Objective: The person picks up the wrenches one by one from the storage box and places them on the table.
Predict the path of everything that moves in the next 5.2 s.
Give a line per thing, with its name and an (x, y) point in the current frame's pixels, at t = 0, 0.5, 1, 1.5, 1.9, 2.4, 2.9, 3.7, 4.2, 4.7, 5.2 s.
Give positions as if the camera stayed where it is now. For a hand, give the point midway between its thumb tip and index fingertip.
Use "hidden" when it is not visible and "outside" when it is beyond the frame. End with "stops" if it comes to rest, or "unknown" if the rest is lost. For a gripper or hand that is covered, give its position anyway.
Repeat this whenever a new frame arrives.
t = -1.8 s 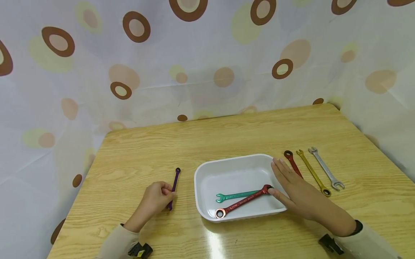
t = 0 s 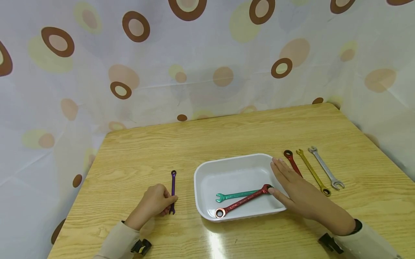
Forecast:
left hand: (181, 200) (181, 196) (188, 176) (219, 180) (235, 187) (243, 191) (242, 193) (240, 193) (241, 193) stops

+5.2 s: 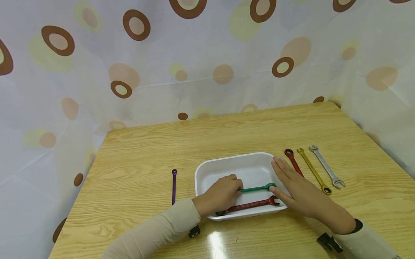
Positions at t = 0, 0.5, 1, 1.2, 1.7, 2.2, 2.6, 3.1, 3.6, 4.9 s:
green wrench: (248, 190) (245, 187) (235, 170) (222, 165) (188, 165) (169, 178) (163, 186) stops
left hand: (245, 190) (241, 187) (233, 174) (222, 169) (193, 169) (176, 182) (171, 189) (169, 191) (169, 193) (170, 188)

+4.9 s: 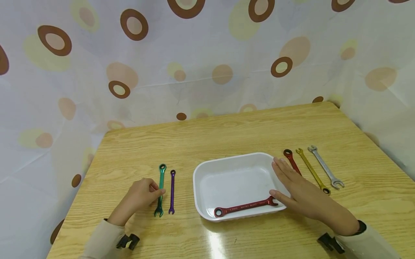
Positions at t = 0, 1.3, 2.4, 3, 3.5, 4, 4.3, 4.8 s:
green wrench: (161, 189) (155, 195) stops
red wrench: (246, 206) (246, 206) (246, 205) (246, 205) (237, 187) (193, 165) (167, 168) (147, 183)
left hand: (169, 189) (242, 199) (241, 205) (243, 205) (234, 190) (198, 171) (175, 173) (154, 185)

